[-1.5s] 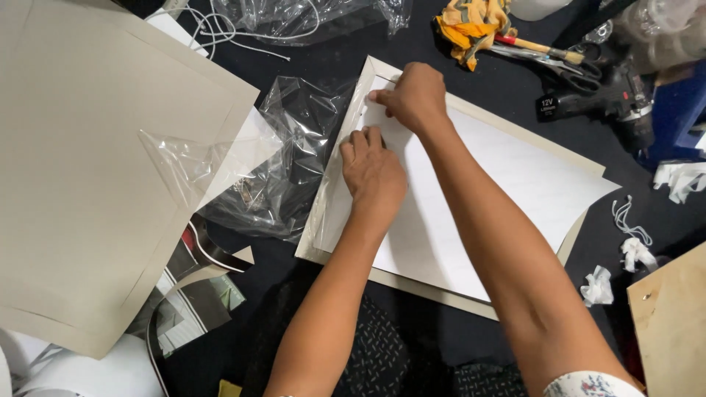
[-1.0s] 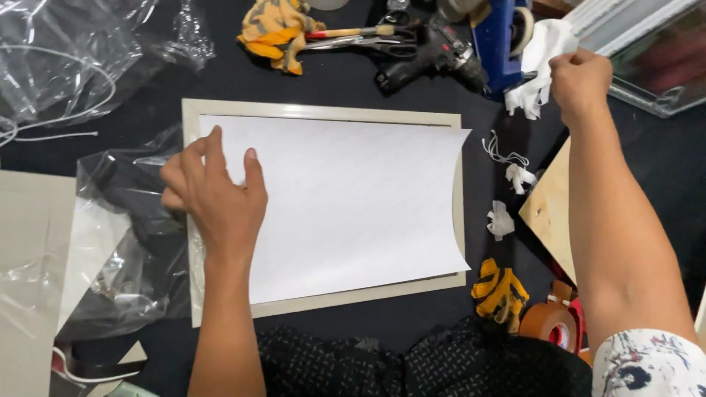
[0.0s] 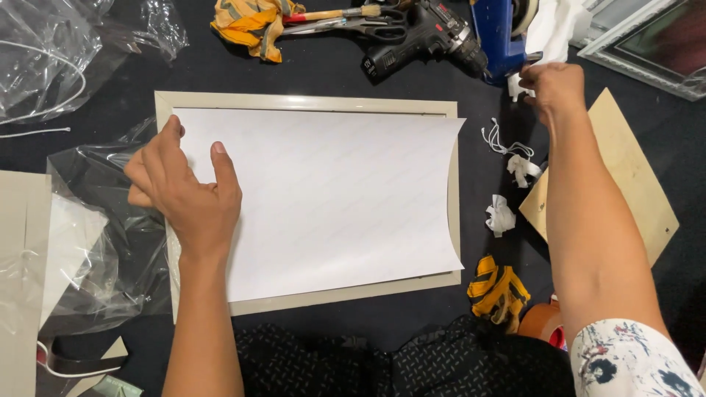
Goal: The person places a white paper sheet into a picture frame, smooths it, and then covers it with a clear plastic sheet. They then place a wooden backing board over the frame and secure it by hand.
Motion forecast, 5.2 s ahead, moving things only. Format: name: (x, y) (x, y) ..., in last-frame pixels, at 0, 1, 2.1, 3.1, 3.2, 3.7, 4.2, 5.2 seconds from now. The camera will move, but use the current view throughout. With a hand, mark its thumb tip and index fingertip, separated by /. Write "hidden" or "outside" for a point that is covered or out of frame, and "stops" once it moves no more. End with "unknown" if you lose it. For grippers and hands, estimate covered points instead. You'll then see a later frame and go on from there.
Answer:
white paper sheet: (320, 198) (299, 209) (297, 203) (296, 206) (296, 206) (297, 206) (298, 205) (306, 198)
left hand: (212, 147)/(177, 121) (163, 302)/(162, 300) (163, 301)/(170, 303) (169, 297)/(174, 300) (170, 297)/(175, 300) (173, 297)/(175, 300) (175, 297)/(175, 298) (175, 294)/(142, 284)
right hand: (525, 70)/(525, 72) (200, 282)/(192, 259) (185, 285)/(182, 262) (188, 280)/(184, 261) (188, 281)/(184, 262) (186, 278)/(183, 261) (188, 278)/(185, 254) (201, 268)/(215, 267)

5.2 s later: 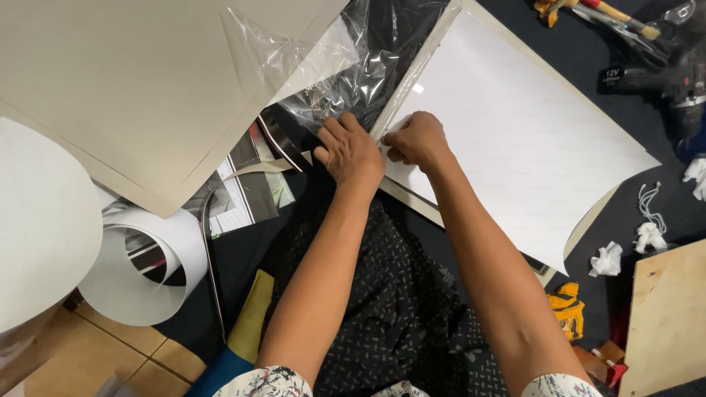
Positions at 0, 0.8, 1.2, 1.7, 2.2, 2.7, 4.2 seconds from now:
clear plastic sheet: (336, 61) (336, 61) (336, 61) (352, 62) (425, 102) (487, 150) (490, 159)
left hand: (364, 148)/(350, 124) (385, 153)/(351, 124) (438, 165)/(429, 134) (326, 90)/(290, 101) (504, 128)/(501, 130) (552, 257)/(552, 247) (497, 99)/(483, 91)
right hand: (385, 143)/(394, 149) (460, 186)/(469, 184) (536, 270)/(558, 255) (556, 246)/(557, 240) (554, 252)/(552, 242) (558, 248)/(574, 226) (561, 251)/(564, 227)

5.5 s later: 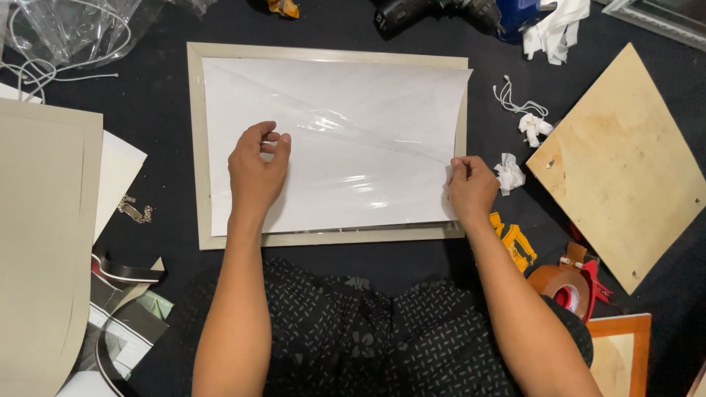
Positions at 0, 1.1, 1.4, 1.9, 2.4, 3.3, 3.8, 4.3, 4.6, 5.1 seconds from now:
clear plastic sheet: (331, 154) (322, 142) (318, 139) (320, 140) (324, 141) (328, 142) stops
left hand: (285, 135)/(273, 127) (331, 188)/(309, 135) (337, 187)/(312, 137) (336, 182)/(307, 136) (224, 125)/(203, 95) (206, 100)/(205, 97) (204, 99)/(203, 95) (207, 99)/(206, 96) (208, 101)/(208, 100) (342, 181)/(330, 141)
right hand: (460, 161)/(455, 165) (450, 83)/(468, 79) (367, 139)/(395, 110) (416, 87)/(468, 87) (425, 87)/(462, 87) (426, 85)/(466, 87) (439, 80)/(465, 91) stops

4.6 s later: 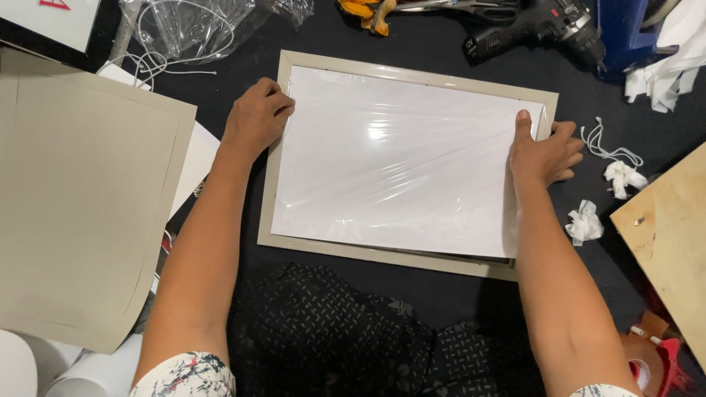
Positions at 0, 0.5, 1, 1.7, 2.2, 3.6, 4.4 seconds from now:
clear plastic sheet: (403, 163) (403, 164) (401, 166) (406, 167) (408, 170) (589, 222) (589, 222)
wooden backing board: (671, 243) (671, 243) (671, 243) (671, 243) (671, 243) outside (259, 272)
left hand: (290, 106)/(290, 105) (406, 204)/(401, 161) (415, 217)/(408, 164) (277, 194)/(275, 192) (298, 203)/(296, 193) unknown
right hand: (524, 113)/(548, 131) (527, 116)/(553, 132) (489, 203)/(547, 208) (499, 202)/(543, 200) (500, 206)/(543, 204) outside outside

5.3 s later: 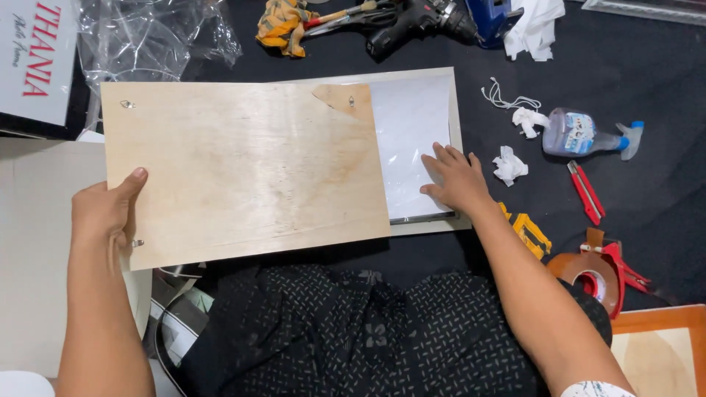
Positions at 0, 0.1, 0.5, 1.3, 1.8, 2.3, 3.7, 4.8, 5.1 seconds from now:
wooden backing board: (248, 171) (252, 171) (261, 165) (292, 165) (315, 156) (329, 156) (331, 153) (341, 147) (343, 149)
left hand: (143, 170)/(128, 197) (151, 167)/(133, 195) (168, 166)/(150, 195) (205, 165)/(193, 191) (228, 163)/(208, 190) (246, 163)/(219, 174) (447, 126)/(443, 96) (456, 131)/(440, 88) (448, 129)/(427, 82)
right hand: (425, 187)/(424, 156) (426, 186)/(424, 156) (426, 186)/(424, 156) (408, 176)/(457, 139) (419, 178)/(463, 142) (434, 179)/(464, 145) (446, 177)/(460, 144) (438, 174)/(460, 146) (462, 172)/(451, 163)

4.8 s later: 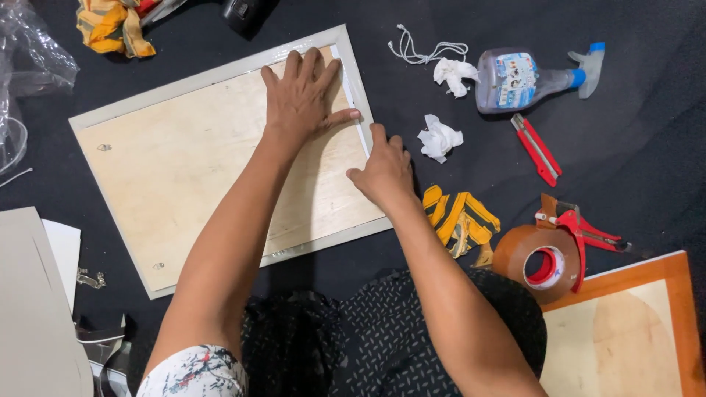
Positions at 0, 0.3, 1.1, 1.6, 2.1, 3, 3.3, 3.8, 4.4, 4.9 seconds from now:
wooden backing board: (221, 165) (225, 168) (233, 163) (226, 166) (221, 165) (227, 166) (226, 165) (226, 163) (250, 158) (272, 155)
left hand: (360, 112)/(330, 58) (351, 110)/(305, 58) (118, 214)/(124, 234) (105, 210)/(120, 232) (97, 203)/(109, 232) (110, 202)/(112, 221) (113, 200)/(111, 221) (121, 197)/(121, 218) (133, 231)/(116, 212) (150, 248)/(136, 245)
right hand: (348, 171)/(372, 128) (380, 160)/(368, 149) (352, 166)/(376, 163) (364, 159)/(374, 179) (365, 148)/(383, 175) (368, 154)/(381, 166) (341, 161)/(374, 167) (352, 158)/(377, 165) (357, 161)/(382, 165) (370, 155)/(388, 164)

